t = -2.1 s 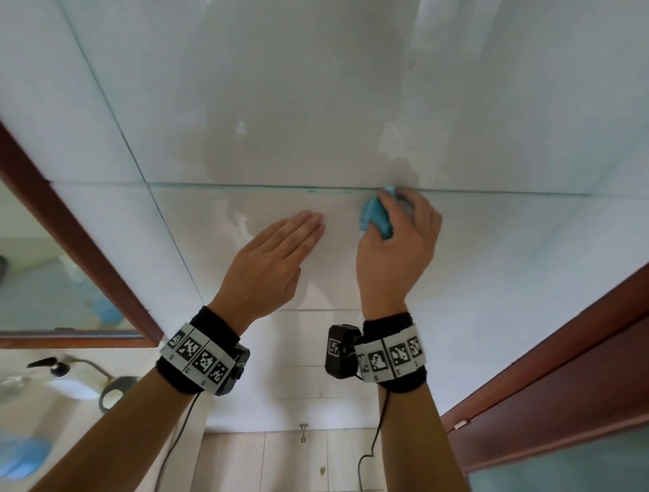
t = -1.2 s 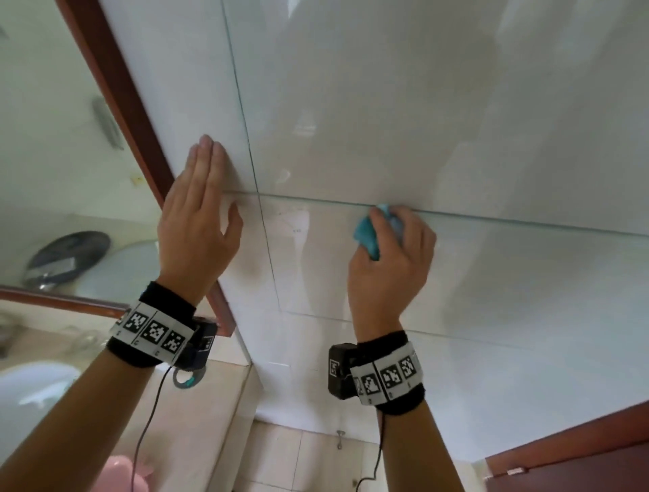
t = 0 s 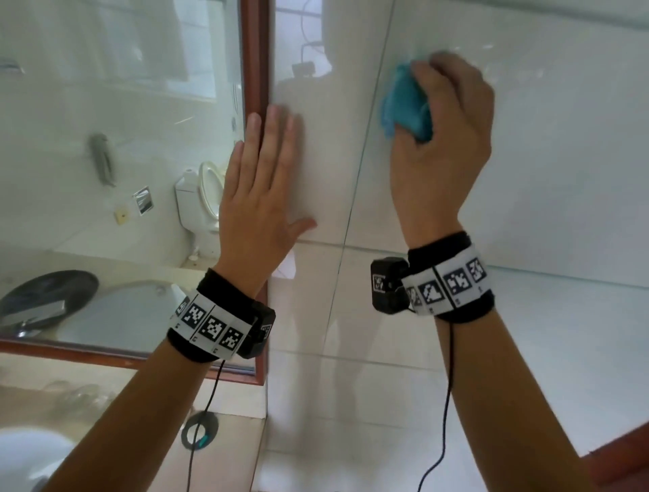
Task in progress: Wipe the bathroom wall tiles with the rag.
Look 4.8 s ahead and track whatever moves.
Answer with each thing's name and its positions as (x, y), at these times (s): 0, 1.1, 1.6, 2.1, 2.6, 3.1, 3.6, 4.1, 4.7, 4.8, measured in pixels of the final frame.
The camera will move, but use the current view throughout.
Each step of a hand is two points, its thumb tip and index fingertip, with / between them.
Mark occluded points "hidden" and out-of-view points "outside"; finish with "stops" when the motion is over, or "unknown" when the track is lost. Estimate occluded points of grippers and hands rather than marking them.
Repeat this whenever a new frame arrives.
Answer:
blue rag: (408, 103) (332, 268) (346, 242) (408, 265) (382, 271) (336, 264) (348, 264) (344, 307) (451, 295) (508, 278)
left hand: (315, 222)/(281, 123) (299, 244)/(295, 174) (301, 250)/(300, 184) (308, 249)/(307, 187) (288, 243)/(306, 186) (287, 244)/(306, 186) (287, 247)/(308, 186) (305, 242)/(313, 190) (393, 277)/(417, 234) (411, 284)/(436, 240)
right hand: (405, 119)/(415, 75) (343, 272)/(328, 257) (354, 254)/(347, 232) (406, 266)/(418, 252) (385, 278)/(391, 256) (337, 276)/(337, 254) (352, 277)/(347, 251) (344, 306)/(336, 307) (468, 291)/(450, 282) (524, 281)/(511, 263)

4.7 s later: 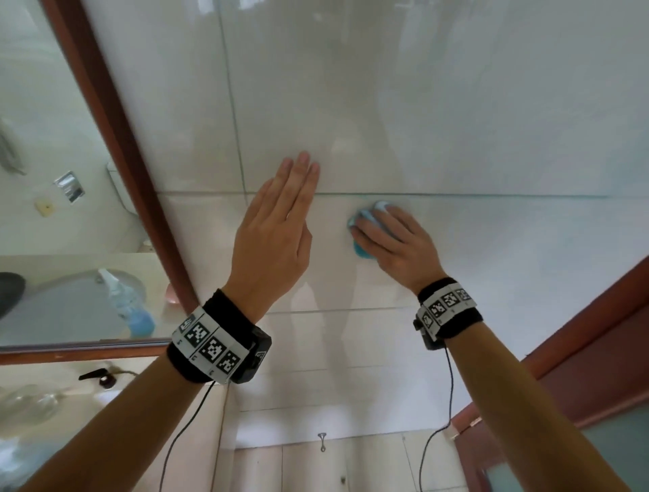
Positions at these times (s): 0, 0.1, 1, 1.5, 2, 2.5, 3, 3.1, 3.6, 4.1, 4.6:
blue rag: (367, 230) (418, 204) (510, 83) outside outside outside outside outside outside (234, 78) (325, 101)
left hand: (295, 219)/(308, 166) (315, 222)/(329, 170) (460, 172)/(482, 103) (461, 67)/outside outside outside outside outside outside (146, 87)/outside (200, 142)/(194, 45)
right hand: (383, 224)/(363, 217) (435, 205)/(417, 188) (526, 78)/(509, 68) outside outside outside outside outside outside (231, 84)/(213, 83) (355, 98)/(320, 68)

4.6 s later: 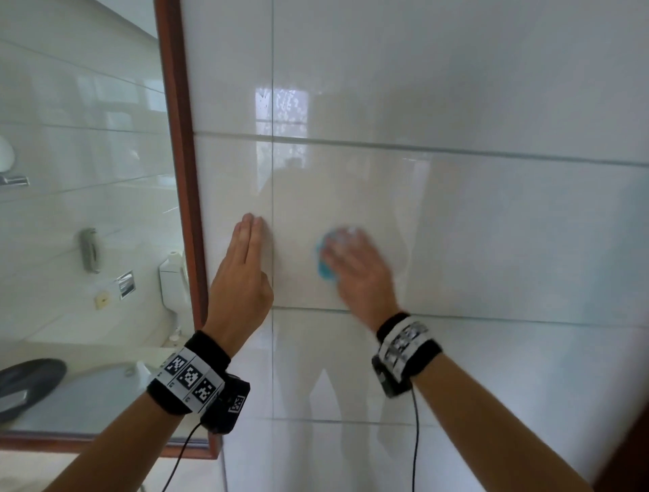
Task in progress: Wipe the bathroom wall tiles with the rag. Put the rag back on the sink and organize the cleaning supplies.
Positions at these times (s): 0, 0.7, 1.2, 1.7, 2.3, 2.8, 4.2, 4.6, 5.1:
blue rag: (333, 254) (398, 328) (606, 314) (582, 364) (393, 350) (287, 319) outside outside outside
left hand: (249, 274)/(257, 223) (352, 294)/(370, 244) (426, 307)/(444, 258) (388, 369)/(394, 323) (262, 391)/(246, 350) (223, 385)/(225, 342) outside outside outside
right hand: (352, 252)/(330, 236) (411, 328)/(398, 322) (603, 322)/(614, 303) (581, 361)/(589, 355) (408, 361)/(394, 341) (297, 328)/(284, 319) outside outside outside

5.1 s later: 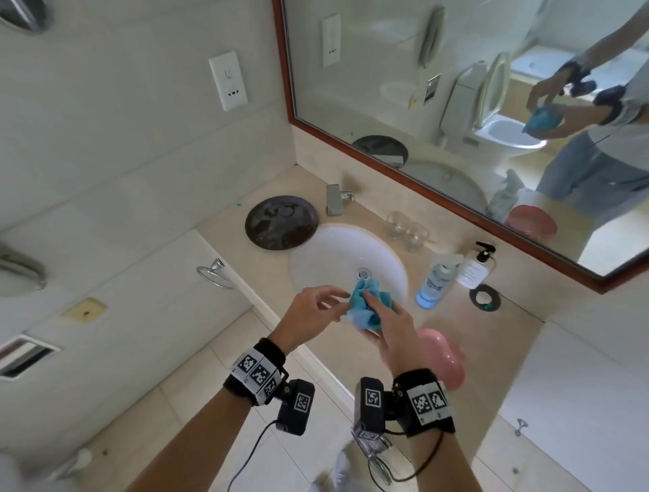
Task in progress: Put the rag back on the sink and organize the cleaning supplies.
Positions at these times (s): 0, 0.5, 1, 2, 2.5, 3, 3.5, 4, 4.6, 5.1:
blue rag: (368, 303) (345, 286) (284, 233) (270, 226) stops
pink apple-shaped dish: (439, 358) (439, 358) (439, 358) (439, 358) (439, 358) (427, 360) (408, 332) (345, 266) (296, 217) (301, 209)
left hand: (350, 303)/(348, 293) (336, 289)/(332, 264) (275, 226)/(273, 224) (327, 237)/(326, 234) (408, 324)/(405, 316) (423, 338)/(418, 336) (394, 309)/(392, 308) (327, 244)/(329, 244) (279, 200)/(280, 202) (283, 198)/(282, 197)
right hand: (365, 294)/(366, 292) (342, 271)/(343, 278) (281, 211)/(278, 223) (373, 269)/(376, 274) (462, 365)/(479, 379) (453, 366)/(455, 374) (432, 332)/(435, 339) (362, 258)/(364, 265) (309, 211)/(311, 213) (309, 197)/(308, 208)

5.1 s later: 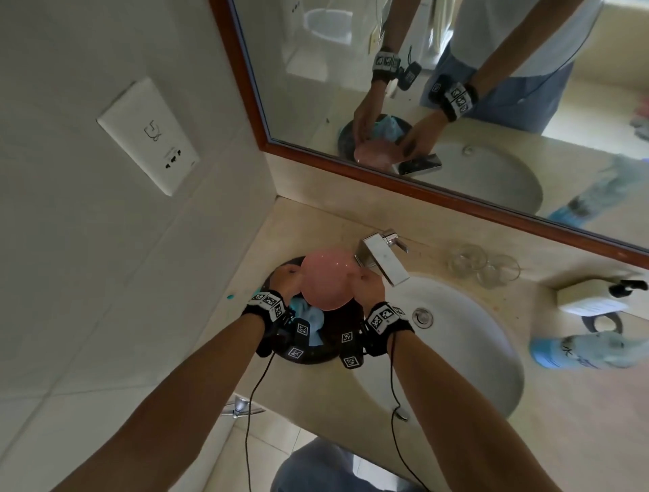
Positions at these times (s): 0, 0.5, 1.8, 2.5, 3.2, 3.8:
pink apple-shaped dish: (329, 278) (312, 282) stops
spray bottle with blue liquid: (588, 352) (588, 352) (589, 351) (531, 330) (352, 308) (343, 301)
left hand: (302, 276)/(302, 279) (286, 282)/(287, 291) (576, 378)/(561, 334) (539, 365)/(523, 325) (354, 331)/(341, 306) (341, 327)/(330, 308)
right hand: (348, 270)/(345, 280) (331, 281)/(331, 275) (605, 358)/(646, 337) (545, 345)/(569, 331) (341, 329)/(359, 302) (342, 332)/(358, 290)

